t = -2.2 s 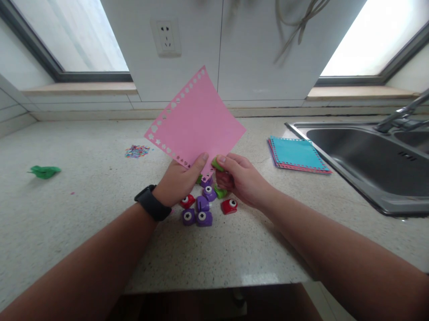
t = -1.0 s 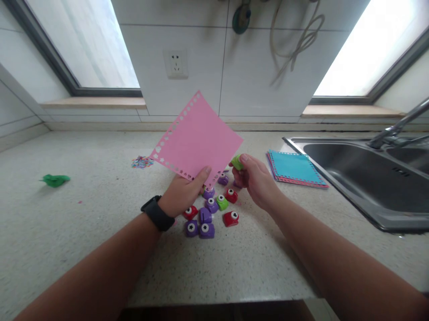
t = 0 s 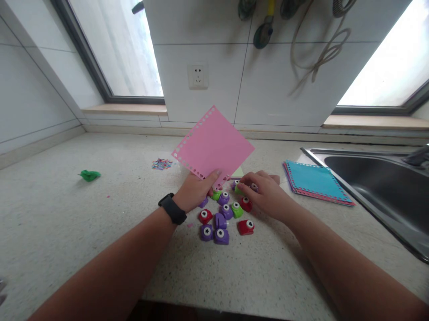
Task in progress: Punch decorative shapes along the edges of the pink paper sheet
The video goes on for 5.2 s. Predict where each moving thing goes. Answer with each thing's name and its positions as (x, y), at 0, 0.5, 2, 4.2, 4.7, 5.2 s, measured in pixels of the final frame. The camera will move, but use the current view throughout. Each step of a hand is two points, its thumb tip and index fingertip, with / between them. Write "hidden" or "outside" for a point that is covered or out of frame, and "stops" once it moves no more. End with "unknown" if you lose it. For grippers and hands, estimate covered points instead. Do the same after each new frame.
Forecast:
pink paper sheet: (214, 148) (213, 148) (174, 151) hidden hidden (164, 178)
purple craft punch: (221, 221) (221, 221) (220, 207) (235, 172) (232, 179) (226, 180)
purple craft punch: (222, 236) (222, 236) (219, 216) stops
left hand: (220, 170)/(217, 187) (220, 170)/(217, 186) (188, 172)/(192, 177) unknown
right hand: (239, 184)/(240, 188) (238, 190)/(242, 195) (232, 213)/(215, 204) (230, 183)/(236, 166) (226, 193)/(231, 172) (221, 193)/(223, 176)

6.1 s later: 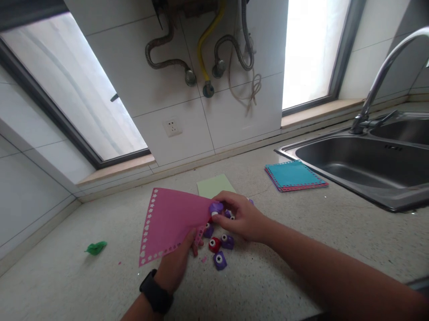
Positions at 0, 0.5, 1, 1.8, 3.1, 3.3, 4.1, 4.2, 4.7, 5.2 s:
pink paper sheet: (173, 222) (180, 216) (181, 215) stops
purple craft punch: (216, 210) (214, 207) (215, 206) (210, 216) (209, 222) stops
left hand: (194, 227)/(199, 249) (195, 230)/(192, 250) (195, 228)/(196, 245) (196, 230)/(191, 248) (198, 231)/(195, 241) stops
right hand: (213, 218)/(211, 209) (211, 206)/(214, 214) (215, 199)/(215, 213) (205, 214)/(211, 222) (203, 221)/(210, 229) stops

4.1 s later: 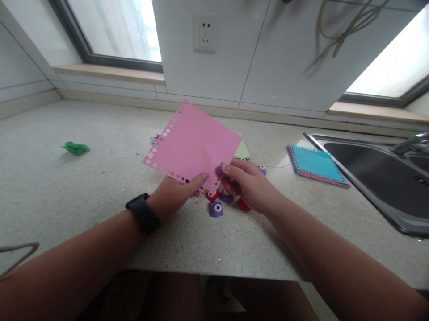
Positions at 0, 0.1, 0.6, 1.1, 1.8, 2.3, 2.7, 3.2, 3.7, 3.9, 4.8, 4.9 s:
pink paper sheet: (193, 147) (193, 147) (192, 147) (193, 147) (189, 146) (193, 146) (195, 144) (197, 143) (199, 143) (197, 143) (185, 138) (186, 138)
purple craft punch: (221, 170) (221, 170) (222, 169) (222, 169) (226, 165) (245, 154) (234, 168) (228, 177) (220, 184) stops
left hand: (209, 175)/(200, 184) (209, 175)/(201, 184) (208, 175)/(202, 182) (208, 176)/(201, 184) (209, 176)/(205, 186) (207, 174)/(202, 191) (206, 171)/(199, 188) (205, 169)/(197, 186) (205, 170)/(198, 189) (204, 171)/(197, 188) (199, 164)/(194, 182) (200, 164)/(194, 183)
right hand: (220, 166)/(223, 177) (220, 166)/(223, 177) (220, 165)/(223, 177) (220, 164)/(223, 177) (223, 161)/(229, 174) (245, 149)/(242, 161) (229, 171)/(225, 167) (225, 178)/(224, 176) (218, 183)/(217, 184) (225, 172)/(221, 174) (232, 167)/(234, 167) (232, 167)/(234, 167)

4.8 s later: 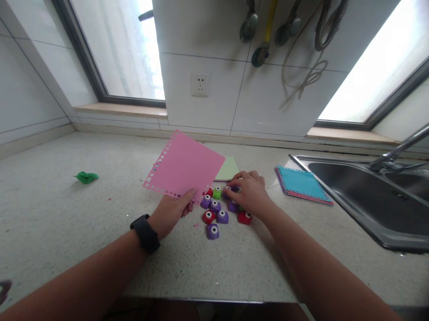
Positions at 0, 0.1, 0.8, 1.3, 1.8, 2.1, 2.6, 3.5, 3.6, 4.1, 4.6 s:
pink paper sheet: (184, 167) (185, 167) (189, 169) (180, 177) (174, 180) (174, 180) (174, 181) (175, 182) (175, 182) (176, 182) (186, 178)
purple craft punch: (230, 190) (230, 190) (239, 168) (258, 163) (256, 172) (259, 175) (261, 176) (255, 172) (256, 172) (255, 172) (238, 179)
left hand: (196, 189)/(192, 205) (197, 190)/(192, 206) (198, 191)/(193, 209) (196, 190)/(191, 212) (195, 191)/(189, 214) (194, 192)/(189, 215) (194, 192)/(188, 215) (195, 193)/(188, 215) (194, 193)/(189, 215) (194, 194)/(190, 212) (199, 198)/(191, 215)
right hand: (225, 190)/(228, 189) (225, 190)/(227, 189) (243, 165)/(244, 162) (248, 173)/(259, 158) (243, 184)/(252, 167) (243, 186)/(254, 170) (247, 183)/(260, 177) (243, 183)/(255, 171) (244, 182)/(256, 171) (244, 183)/(255, 171) (236, 176)/(235, 181)

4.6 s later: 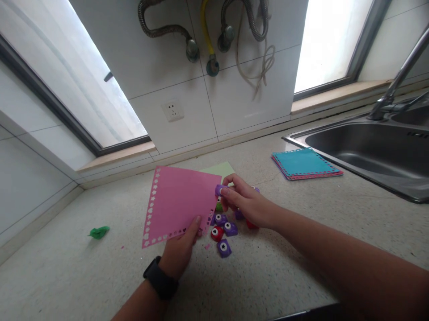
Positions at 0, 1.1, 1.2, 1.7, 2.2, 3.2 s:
purple craft punch: (221, 191) (213, 204) stops
left hand: (198, 219)/(197, 239) (202, 219)/(205, 222) (202, 220)/(203, 228) (202, 220)/(202, 231) (202, 220)/(204, 218) (203, 222)/(207, 217)
right hand: (219, 188)/(223, 191) (210, 202)/(219, 213) (209, 202)/(218, 214) stops

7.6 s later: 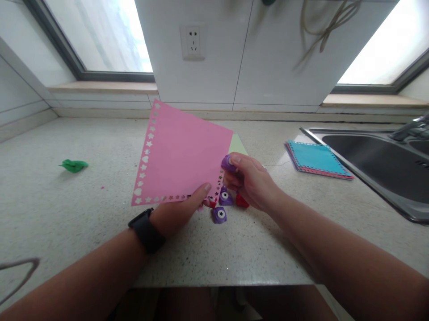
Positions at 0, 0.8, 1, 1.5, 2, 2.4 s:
pink paper sheet: (182, 158) (197, 146) (199, 147) (203, 147) (210, 153) (211, 152)
left hand: (209, 185)/(204, 202) (204, 176)/(197, 189) (203, 173)/(198, 184) (202, 172)/(198, 184) (206, 177)/(205, 186) (204, 177)/(202, 187)
right hand: (228, 156)/(232, 171) (230, 166)/(228, 166) (230, 169)/(226, 171) (229, 173)/(227, 178) (244, 148)/(240, 162) (239, 154)/(236, 157)

